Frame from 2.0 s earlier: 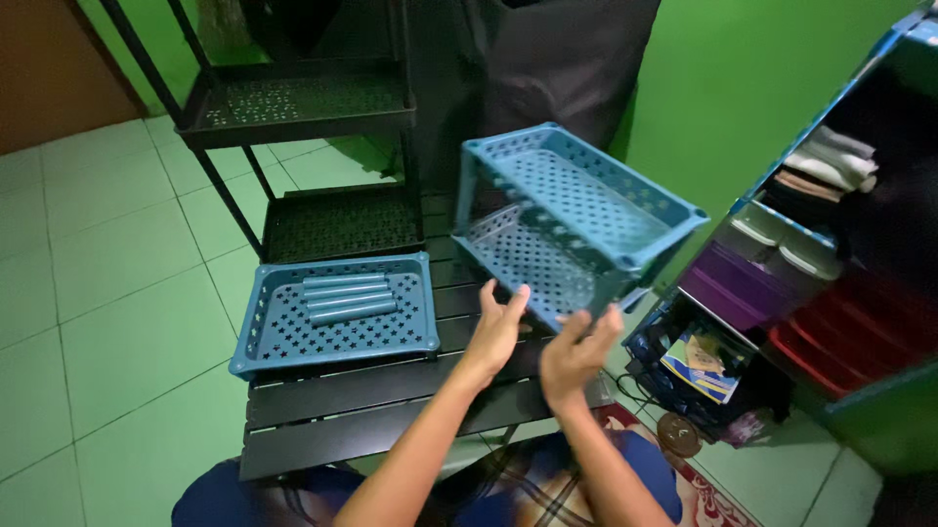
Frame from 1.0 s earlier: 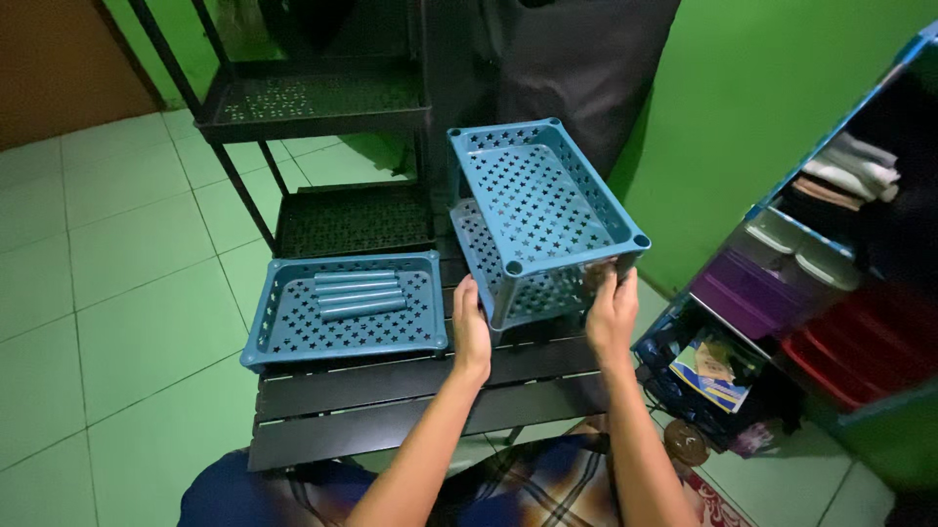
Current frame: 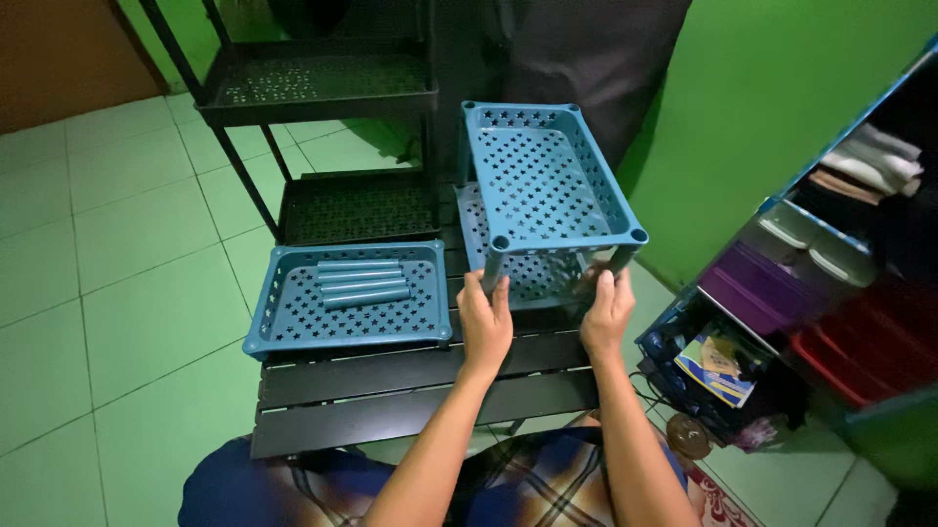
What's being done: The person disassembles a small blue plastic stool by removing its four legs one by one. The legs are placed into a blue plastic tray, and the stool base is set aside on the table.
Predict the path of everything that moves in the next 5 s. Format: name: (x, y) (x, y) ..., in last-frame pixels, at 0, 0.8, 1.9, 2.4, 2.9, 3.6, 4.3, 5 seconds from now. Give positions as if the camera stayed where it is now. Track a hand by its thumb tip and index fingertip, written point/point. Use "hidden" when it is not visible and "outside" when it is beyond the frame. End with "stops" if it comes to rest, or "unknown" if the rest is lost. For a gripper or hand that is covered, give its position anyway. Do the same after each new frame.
blue perforated plastic stool with four legs: (545, 176) (534, 169) (532, 143) (631, 118) (633, 174) (451, 228) (381, 251) (422, 272)
empty blue perforated plastic tray: (523, 258) (522, 253) (504, 227) stops
left hand: (506, 280)/(493, 278) (497, 269)/(484, 263) (494, 237)/(483, 219) (448, 238)/(452, 212) (394, 217)/(410, 197) (337, 241)/(377, 245) (255, 273)/(300, 260) (318, 282)/(349, 281)
right hand: (608, 273)/(597, 268) (600, 255)/(593, 251) (627, 192)/(596, 189) (737, 223)/(678, 215) (705, 274)/(666, 284) (588, 268)/(536, 291) (523, 265)/(527, 252) (613, 296)/(533, 273)

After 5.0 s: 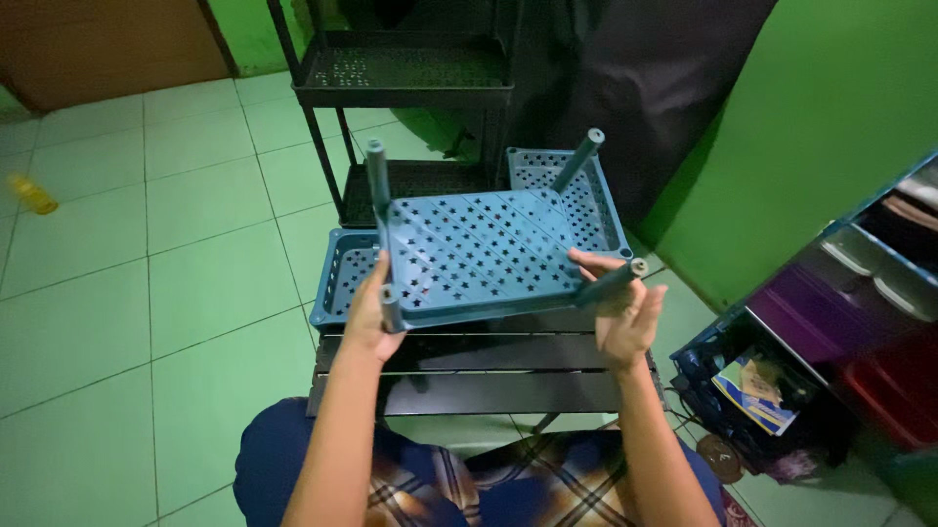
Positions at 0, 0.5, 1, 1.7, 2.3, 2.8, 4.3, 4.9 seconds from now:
blue perforated plastic stool with four legs: (481, 252) (512, 270) (503, 268) (453, 264) (494, 260) (547, 268) (524, 269) (535, 268)
left hand: (381, 254)/(408, 256) (421, 266)/(442, 271) (407, 266)/(425, 263) (357, 265)/(375, 259) (415, 227)/(427, 227) (537, 208)/(526, 226) (525, 199)/(507, 218) (541, 160)/(536, 131)
right hand: (669, 288)/(588, 263) (621, 283)/(603, 282) (611, 286)/(602, 277) (593, 279)/(574, 277) (700, 300)/(643, 309) (696, 352)/(650, 346) (659, 263)/(658, 260) (593, 152)/(592, 156)

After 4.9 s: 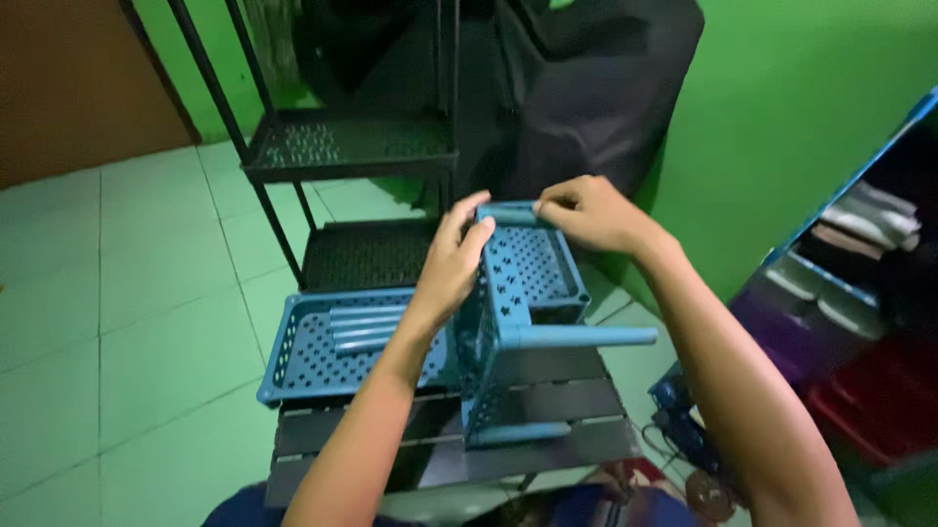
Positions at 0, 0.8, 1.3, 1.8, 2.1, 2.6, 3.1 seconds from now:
left hand: (490, 220)/(484, 192) (482, 227)/(491, 216) stops
right hand: (539, 209)/(540, 210) (531, 204)/(553, 216) (519, 197)/(541, 218) (496, 222)/(510, 224) (499, 224)/(515, 217) (501, 215)/(530, 246) (505, 230)/(522, 214)

